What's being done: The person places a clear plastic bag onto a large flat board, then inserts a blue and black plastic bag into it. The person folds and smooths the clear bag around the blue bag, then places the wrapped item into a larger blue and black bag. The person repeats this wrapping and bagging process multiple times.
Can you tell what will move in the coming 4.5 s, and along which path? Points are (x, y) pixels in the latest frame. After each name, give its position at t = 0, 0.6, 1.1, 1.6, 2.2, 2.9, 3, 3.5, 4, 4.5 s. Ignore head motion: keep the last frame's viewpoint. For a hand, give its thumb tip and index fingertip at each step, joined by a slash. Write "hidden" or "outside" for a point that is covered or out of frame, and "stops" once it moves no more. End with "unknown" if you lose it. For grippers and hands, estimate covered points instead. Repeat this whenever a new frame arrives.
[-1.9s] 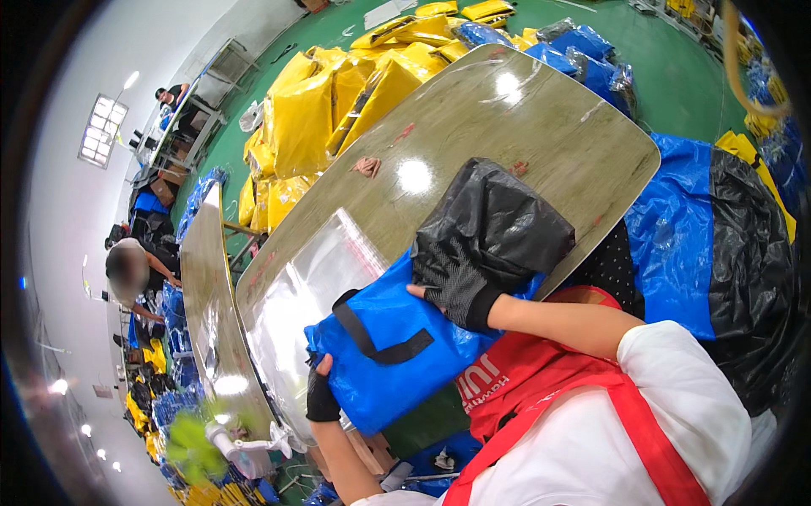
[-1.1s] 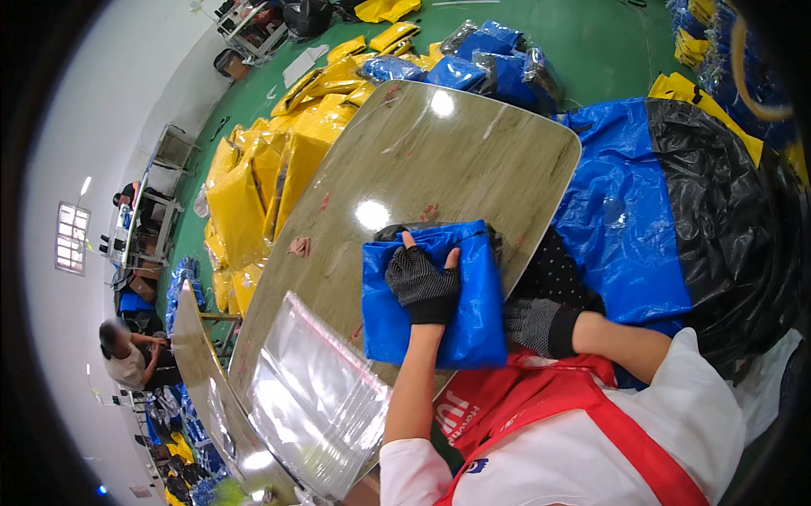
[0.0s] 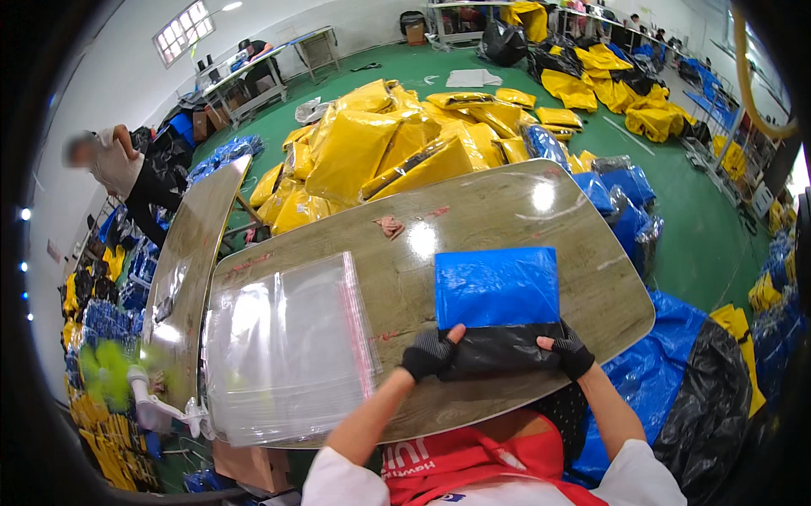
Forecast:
blue and black tarp bag: (497, 310) (493, 312) (501, 366) (485, 387) (428, 439) (425, 436) (418, 436) (420, 439) (474, 438) (462, 450)
clear plastic bag: (289, 342) (286, 350) (360, 343) (363, 346) (380, 338) (383, 340) (383, 343) (412, 342) (462, 356) (454, 380)
left hand: (463, 326)/(453, 333) (336, 331)/(322, 310) (402, 369)/(404, 348) (381, 355)/(387, 338) (393, 421)/(387, 393) (382, 420)/(364, 388) (351, 411)/(314, 383) (371, 435)/(371, 417) (417, 456)/(415, 423) (410, 459)/(407, 433)
right hand: (541, 340)/(534, 318) (542, 339)/(526, 331) (568, 386)/(550, 381) (549, 403)/(534, 392) (441, 353)/(442, 358) (474, 362)/(479, 370) (475, 373)/(476, 371) (496, 433)/(489, 434) (520, 409)/(513, 391) (540, 472)/(514, 437)

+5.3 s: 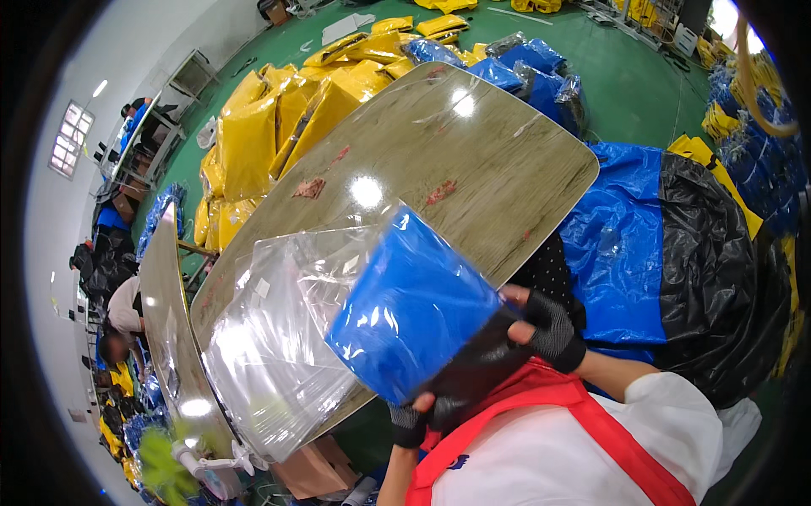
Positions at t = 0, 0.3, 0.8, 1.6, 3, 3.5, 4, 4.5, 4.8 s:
blue and black tarp bag: (424, 319) (421, 268) (454, 179) (411, 206) (445, 313) (449, 322) (453, 330) (455, 337) (453, 331)
clear plastic bag: (399, 304) (372, 271) (415, 175) (412, 193) (436, 296) (444, 309) (448, 319) stops
thin clear adhesive backing strip: hidden hidden hidden hidden hidden hidden hidden (429, 243) (445, 202)
left hand: (436, 406)/(423, 376) (471, 369)/(453, 341) (477, 290)/(414, 235) (399, 259)/(326, 203) (310, 240)/(332, 235) (331, 255)/(334, 239) (330, 265)/(342, 252) (343, 276)/(354, 264) (327, 286)/(344, 274)
right hand: (508, 347)/(504, 303) (501, 285)/(487, 235) (533, 238)/(530, 206) (541, 190)/(546, 114) (372, 193)/(368, 185) (340, 242)/(343, 235) (339, 259)/(340, 250) (356, 276)/(356, 267) (376, 173)/(377, 158)

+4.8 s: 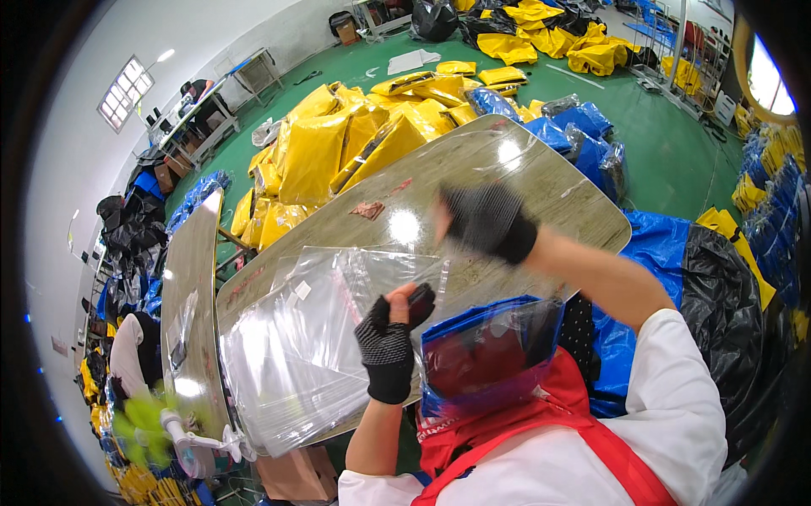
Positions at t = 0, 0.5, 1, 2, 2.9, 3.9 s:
blue and black tarp bag: (488, 358) (449, 354) (450, 368) (592, 120) (583, 133) (583, 133)
clear plastic bag: (485, 350) (447, 349) (449, 360) (592, 120) (583, 133) (583, 133)
blue and black tarp bag: (684, 278) (684, 278) (684, 278) (684, 278) (684, 278) (705, 314)
thin clear adhesive backing strip: (488, 247) (620, 173) (533, 186) stops
left hand: (394, 294)/(408, 288) (321, 306)/(332, 300) (361, 386)/(368, 381) (356, 318)/(332, 300) (332, 343)/(303, 332) (465, 340)/(459, 313)
right hand: (453, 207)/(456, 194) (503, 241)/(493, 228) (529, 318)/(517, 308) (594, 144)/(592, 139) (580, 275)/(588, 263) (671, 308)/(659, 304)

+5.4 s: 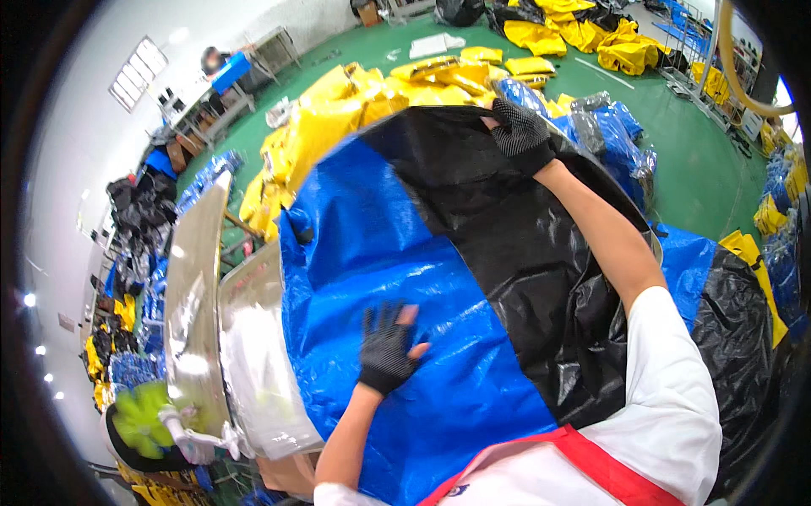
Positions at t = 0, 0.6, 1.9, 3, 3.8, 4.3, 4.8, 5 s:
blue and black tarp bag: (463, 285) (491, 367) (519, 407) (428, 350) (499, 325) (437, 363) (409, 360) (405, 365)
left hand: (409, 337)/(388, 306) (422, 342)/(410, 314) (515, 393)/(533, 352) (301, 401)/(288, 395) (531, 341)/(512, 293) (532, 336)/(530, 303) (303, 380)/(291, 375) (294, 388)/(296, 384)
right hand: (494, 127)/(495, 117) (598, 381)/(592, 361) (595, 406)/(593, 391) (552, 274)/(575, 261) (587, 304)/(583, 274) (526, 359)/(524, 335) (423, 396)/(420, 352) (404, 377)/(409, 341)

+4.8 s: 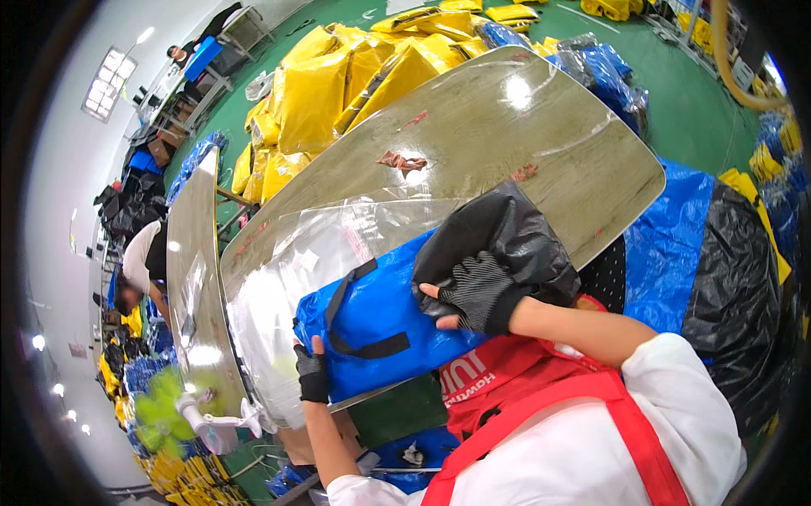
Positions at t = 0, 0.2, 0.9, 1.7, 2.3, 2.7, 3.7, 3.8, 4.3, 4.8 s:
blue and black tarp bag: (424, 293) (421, 301) (482, 269) (485, 264) (551, 220) (542, 237) (541, 264) (540, 265) (454, 355) (454, 364)
clear plastic bag: (348, 234) (348, 234) (348, 234) (348, 234) (348, 234) (348, 234) (385, 277) (386, 276) (362, 268) (364, 265)
left hand: (317, 338)/(303, 338) (309, 349)/(309, 347) (507, 240)/(496, 216) (431, 229)/(418, 210) (567, 267)/(548, 227) (391, 176)/(379, 174) (436, 295)/(425, 274) (432, 294)/(424, 274) (416, 337)/(409, 312) (409, 356)/(387, 335)
right hand: (444, 329)/(434, 285) (421, 315)/(421, 277) (459, 339)/(442, 320) (537, 302)/(523, 270) (588, 254)/(578, 238) (592, 250)/(580, 234) (596, 252)/(593, 260) (595, 252)/(591, 258) (519, 327)/(506, 320) (443, 264)/(448, 269)

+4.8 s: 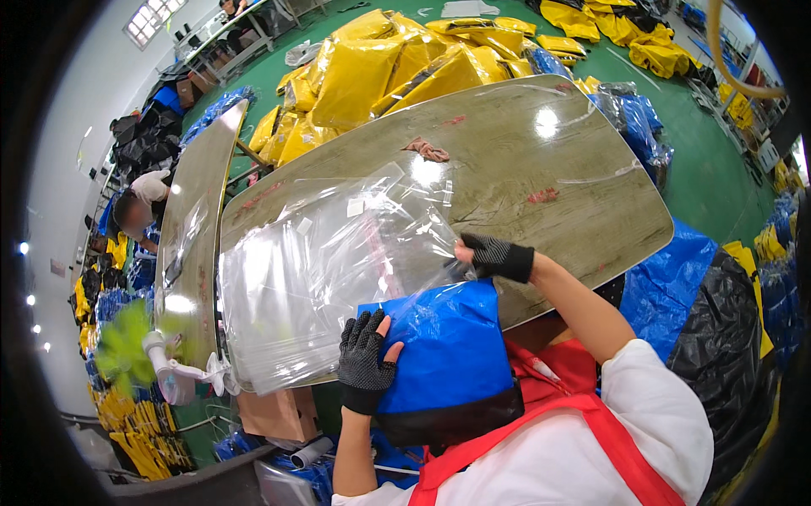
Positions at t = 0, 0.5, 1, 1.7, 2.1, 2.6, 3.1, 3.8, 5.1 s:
blue and black tarp bag: (444, 361) (444, 355) (441, 355) (500, 343) (487, 359) (483, 358) (486, 344) (500, 353) (518, 277)
clear plastic bag: (380, 240) (399, 238) (414, 246) (499, 270) (515, 291) (509, 304) (515, 262) (551, 300) (680, 285)
left hand: (401, 342)/(384, 316) (402, 349)/(381, 323) (402, 354)/(397, 338) (462, 380)/(440, 352) (441, 382)/(435, 354) (457, 400)/(437, 379) (495, 367)/(481, 332) (447, 385)/(430, 349) (540, 319)/(534, 242)
right hand: (457, 260)/(458, 266) (484, 279)/(486, 282) (512, 308)/(503, 304) (550, 330)/(545, 299) (536, 363)/(532, 340) (539, 384)/(538, 357) (499, 368)/(497, 323) (547, 332)/(536, 305) (540, 322)/(562, 261)

